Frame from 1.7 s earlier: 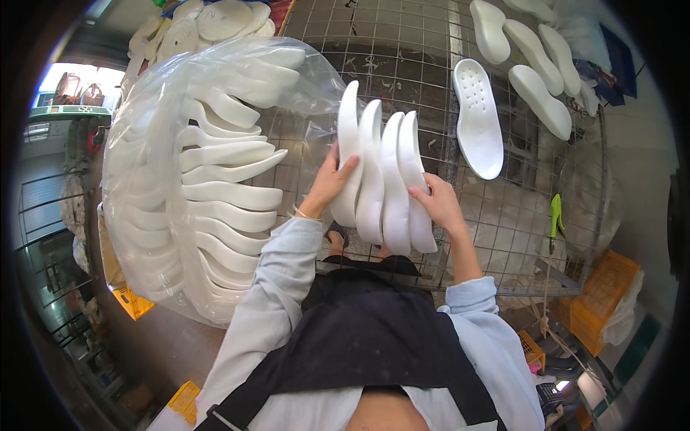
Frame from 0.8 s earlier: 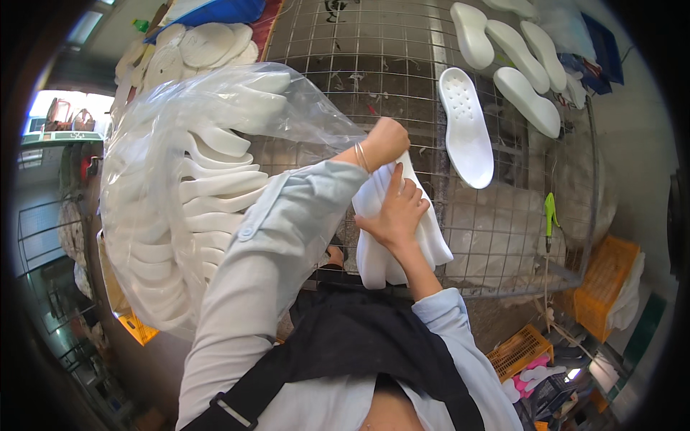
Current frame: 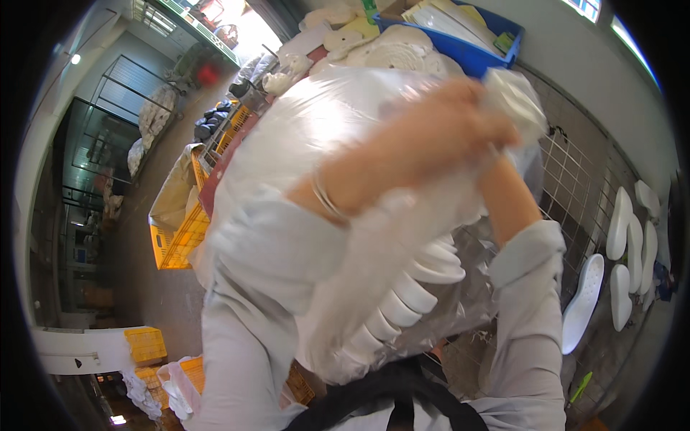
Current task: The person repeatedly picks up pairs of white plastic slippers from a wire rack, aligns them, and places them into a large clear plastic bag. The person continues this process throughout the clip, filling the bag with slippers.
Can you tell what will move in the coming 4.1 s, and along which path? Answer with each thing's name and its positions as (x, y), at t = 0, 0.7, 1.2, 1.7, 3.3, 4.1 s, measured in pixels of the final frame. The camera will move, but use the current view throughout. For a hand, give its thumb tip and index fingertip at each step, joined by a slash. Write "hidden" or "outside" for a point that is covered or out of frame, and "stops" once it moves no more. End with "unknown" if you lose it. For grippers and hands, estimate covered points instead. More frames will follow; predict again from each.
large clear plastic bag of slippers: (350, 215) (354, 196) (372, 219) stops
white plastic slipper: (583, 304) (583, 304) (579, 299) (565, 309) (540, 288) (509, 338)
white plastic slipper: (620, 296) (620, 296) (620, 296) (618, 297) (555, 282) (524, 349)
white plastic slipper: (647, 198) (647, 198) (647, 198) (647, 198) hidden (515, 354)
left hand: (501, 125)/(495, 122) (449, 260)/(477, 221) (538, 306)/(539, 293) (560, 301)/(558, 303) (533, 272)/(530, 276) (478, 338)/(509, 323)
right hand: (393, 137)/(402, 85) (358, 164)/(356, 151) (554, 313)/(589, 308) (608, 274)/(625, 262) (627, 192)/(629, 191) (538, 353)/(559, 319)

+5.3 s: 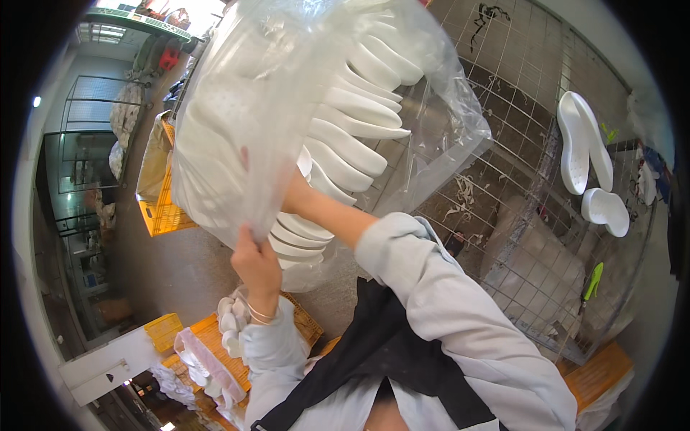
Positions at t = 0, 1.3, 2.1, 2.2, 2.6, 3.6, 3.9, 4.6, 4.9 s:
large clear plastic bag of slippers: (302, 135) (303, 120) stops
white plastic slipper: (243, 151) (253, 135) stops
left hand: (265, 237)/(251, 226) (368, 141)/(365, 123) (374, 138)/(364, 120) (374, 139)/(365, 121) (371, 138)/(365, 120) (368, 135)/(363, 121) (388, 137)/(365, 122) (388, 130)/(365, 118) (387, 133)/(362, 116)
right hand: (254, 199)/(245, 153) (391, 139)/(393, 135) (392, 139)/(391, 137) (393, 139)/(391, 136) (395, 138)/(391, 135) (391, 136)/(389, 136) (404, 131)/(399, 127) (386, 121)/(384, 112) (388, 123)/(387, 113)

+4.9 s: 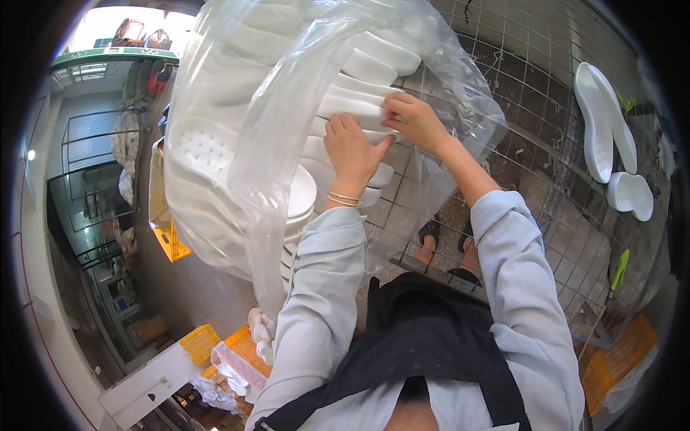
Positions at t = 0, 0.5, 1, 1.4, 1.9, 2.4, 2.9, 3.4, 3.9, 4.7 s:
white plastic slipper: (595, 125) (595, 125) (601, 128) (565, 162) (537, 193) (543, 219) (536, 219) (542, 220) (547, 219) (553, 212)
white plastic slipper: (620, 121) (620, 121) (620, 121) (597, 120) (541, 201) (553, 221) (541, 210) (548, 212) (550, 211) (556, 206)
white plastic slipper: (630, 195) (630, 195) (630, 195) (630, 195) (633, 195) (556, 221) (555, 221) (556, 221) stops
left hand: (388, 136)/(357, 123) (385, 136)/(355, 123) (406, 131)/(401, 117) (541, 172)/(530, 153) (503, 191)/(507, 196) (524, 199)/(509, 175) (524, 165)/(516, 161) (534, 218)/(535, 207) (531, 182)/(531, 163) (529, 184)/(531, 169)
right hand: (388, 126)/(384, 114) (386, 125)/(387, 115) (576, 155)/(592, 145) (603, 159)/(614, 117) (603, 199)/(618, 178) (536, 270)/(558, 224) (494, 213)/(548, 183) (514, 203)/(553, 186) (502, 215)/(550, 187) (503, 217)/(548, 190)

